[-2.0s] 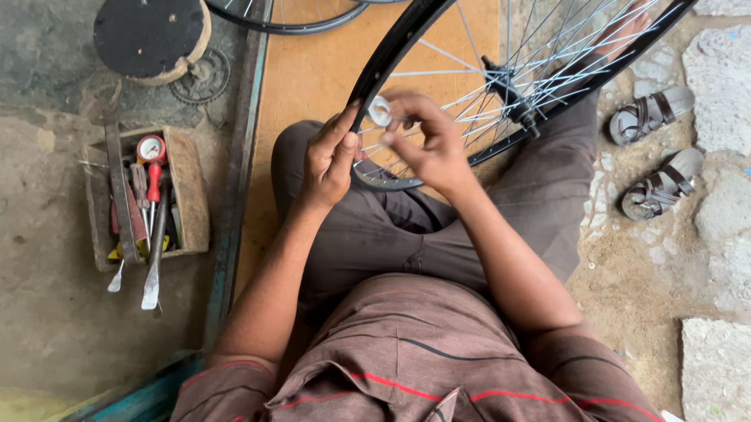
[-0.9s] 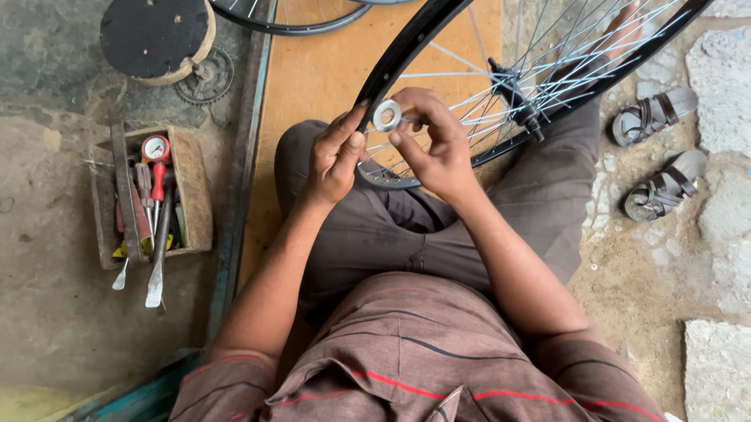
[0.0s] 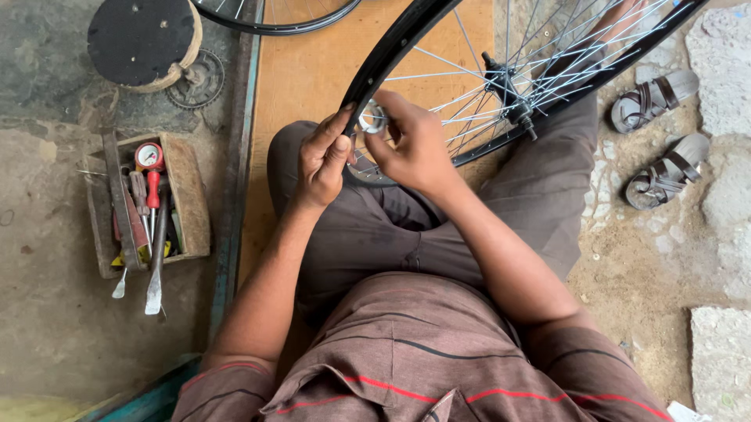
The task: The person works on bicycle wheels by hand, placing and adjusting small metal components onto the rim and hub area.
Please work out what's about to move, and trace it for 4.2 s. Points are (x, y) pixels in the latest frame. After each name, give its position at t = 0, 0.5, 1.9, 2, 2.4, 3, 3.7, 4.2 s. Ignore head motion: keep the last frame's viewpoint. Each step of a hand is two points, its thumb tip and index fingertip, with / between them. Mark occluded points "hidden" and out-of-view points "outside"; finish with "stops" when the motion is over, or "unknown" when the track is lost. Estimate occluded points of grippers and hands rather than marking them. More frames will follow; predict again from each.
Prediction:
black bicycle wheel with silver spokes: (509, 94) (506, 104) (512, 95) (514, 94) (509, 90) (516, 96) (533, 103) (540, 107)
round silver spoke wrench: (373, 117) (377, 126) (376, 119) (386, 112) (435, 102) (387, 90) (395, 92) (381, 86)
left hand: (346, 139)/(352, 106) (350, 146)/(356, 116) (350, 141)/(356, 107) (357, 135)/(365, 101) (371, 94)/(374, 64) (364, 97)/(371, 75) (369, 102)/(376, 82) (381, 95)/(388, 74)
right hand: (372, 133)/(373, 100) (382, 143)/(383, 113) (375, 134)/(374, 102) (381, 145)/(393, 120) (431, 125)/(447, 89) (387, 110)/(394, 76) (399, 108)/(406, 96) (374, 86)/(378, 59)

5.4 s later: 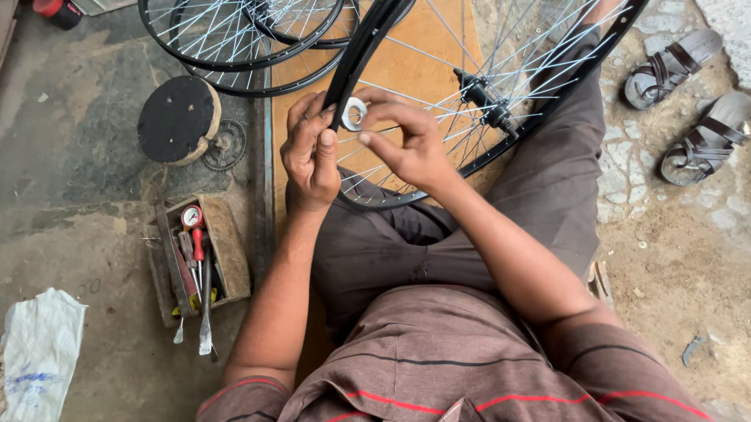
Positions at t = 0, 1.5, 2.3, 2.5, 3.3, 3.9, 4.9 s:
round silver spoke wrench: (353, 114) (363, 98) (366, 105) (362, 107) (371, 112) (370, 103) (383, 118)
left hand: (331, 128)/(338, 108) (340, 135)/(333, 87) (338, 138)/(340, 92) (338, 137)/(333, 92) (343, 142)/(344, 97) (343, 134)/(336, 97) (354, 147)/(351, 108)
right hand: (353, 131)/(355, 118) (366, 117)/(367, 86) (363, 105)/(365, 84) (365, 124)/(368, 97) (374, 112)/(370, 85) (363, 129)/(369, 100) (371, 131)/(382, 100)

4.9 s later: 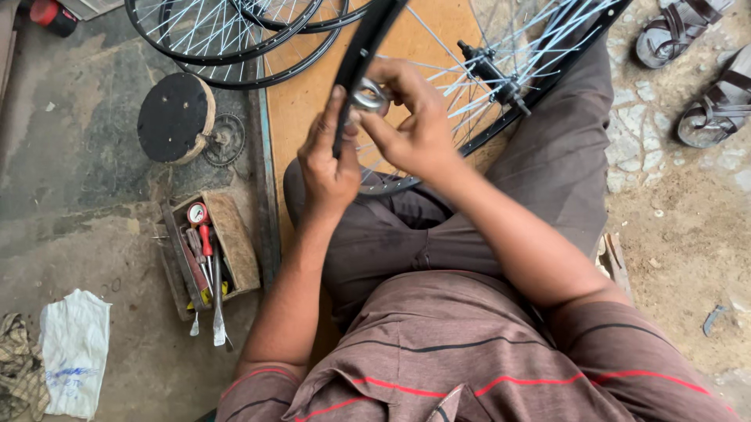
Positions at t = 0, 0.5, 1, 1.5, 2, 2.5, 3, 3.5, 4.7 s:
black bicycle wheel with silver spokes: (493, 76) (495, 68) (487, 72) (474, 73) (484, 56) (485, 64) (482, 69) (478, 72) (470, 71)
round silver spoke wrench: (370, 97) (351, 88) (350, 95) (346, 93) (374, 69) (392, 70) (343, 76) (356, 86) (335, 85)
left hand: (344, 130)/(335, 89) (340, 119)/(323, 84) (336, 129)/(316, 89) (330, 129)/(314, 88) (348, 124)/(321, 76) (337, 122)/(330, 75) (325, 114)/(320, 66) (332, 123)/(330, 73) (317, 123)/(312, 73)
right hand: (359, 113)/(367, 78) (354, 97)/(352, 55) (344, 92)/(354, 86) (344, 119)/(346, 75) (358, 68)/(373, 58) (382, 94)/(405, 66) (356, 82)/(349, 66) (351, 87)/(331, 55) (344, 113)/(345, 83)

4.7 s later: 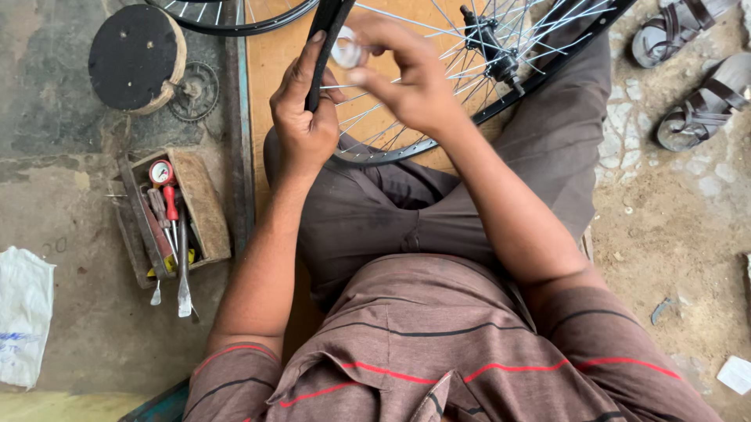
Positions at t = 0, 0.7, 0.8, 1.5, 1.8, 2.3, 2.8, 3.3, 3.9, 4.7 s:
black bicycle wheel with silver spokes: (492, 49) (495, 48) (499, 47) (507, 53) (505, 48) (507, 57) (501, 53) (493, 47) (498, 44) (490, 45)
round silver spoke wrench: (346, 48) (344, 48) (351, 46) (355, 56) (353, 50) (384, 88) (353, 102) (348, 103) (351, 99) (345, 99)
left hand: (317, 90)/(321, 31) (318, 89)/(319, 31) (322, 91)/(324, 37) (327, 94)/(324, 45) (324, 93)/(323, 41) (335, 124)/(326, 87) (330, 126)/(328, 89) (325, 128)/(321, 91) (330, 130)/(324, 93) (325, 131)/(318, 96)
right hand: (353, 81)/(358, 47) (351, 70)/(351, 51) (351, 64)/(346, 13) (358, 83)/(360, 41) (347, 86)/(358, 46) (376, 110)/(387, 83) (356, 112)/(354, 74) (350, 113)/(339, 85) (347, 99)/(343, 75) (352, 115)/(340, 87)

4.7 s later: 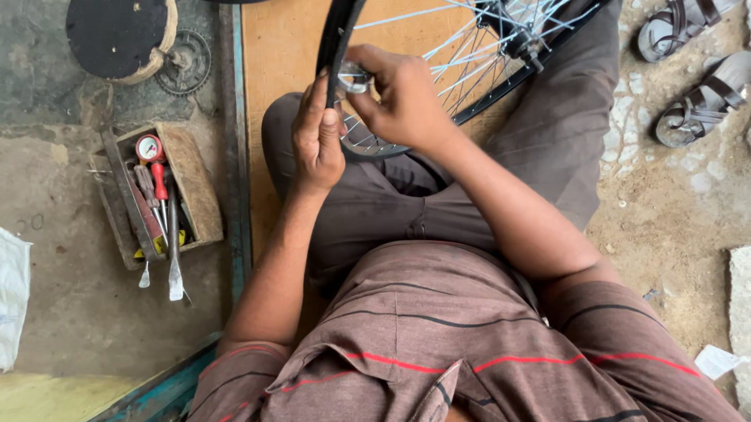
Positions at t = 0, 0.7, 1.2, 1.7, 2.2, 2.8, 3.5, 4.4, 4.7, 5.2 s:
black bicycle wheel with silver spokes: (509, 26) (509, 29) (511, 32) (517, 33) (520, 32) (525, 33) (540, 35) (532, 32) (537, 23) (526, 29)
round silver spoke wrench: (353, 77) (355, 84) (355, 80) (358, 82) (355, 78) (433, 27) (360, 26) (373, 24) stops
left hand: (331, 110)/(326, 72) (334, 114)/(330, 74) (334, 115)/(330, 76) (333, 116)/(330, 77) (335, 109)/(333, 68) (343, 35)/(344, 3) (336, 39)/(341, 3) (345, 41)/(352, 2) (346, 35)/outside (335, 43)/(344, 10)
right hand: (360, 95)/(348, 64) (356, 88)/(347, 59) (358, 107)/(363, 86) (354, 97)/(355, 43) (358, 80)/(350, 53) (427, 48)/(449, 17) (348, 27)/(366, 13) (365, 61)/(373, 4) (361, 30)/outside (367, 44)/(377, 12)

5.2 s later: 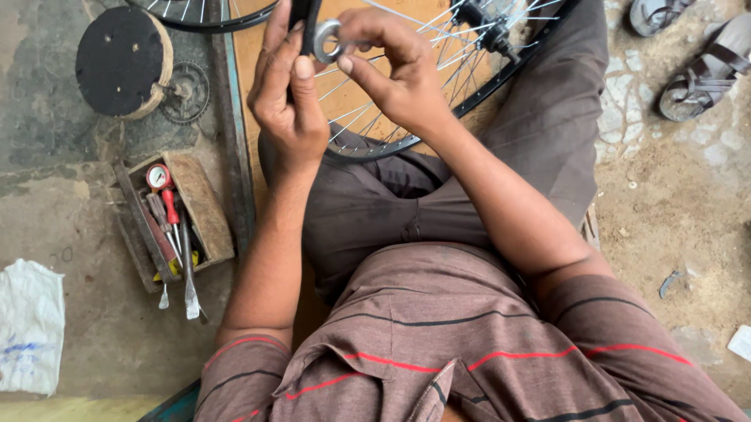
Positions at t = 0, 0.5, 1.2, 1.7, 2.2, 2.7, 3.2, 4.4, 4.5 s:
round silver spoke wrench: (329, 41) (339, 47) (337, 43) (326, 43) (317, 35) (312, 35) (315, 37) (320, 48) (321, 41)
right hand: (331, 60)/(335, 30) (333, 48)/(327, 20) (326, 58)/(321, 26) (333, 68)/(329, 11) (323, 57)/(317, 2) (304, 30)/(312, 23) (330, 53)/(323, 32) (315, 68)/(313, 25) (318, 68)/(311, 24)

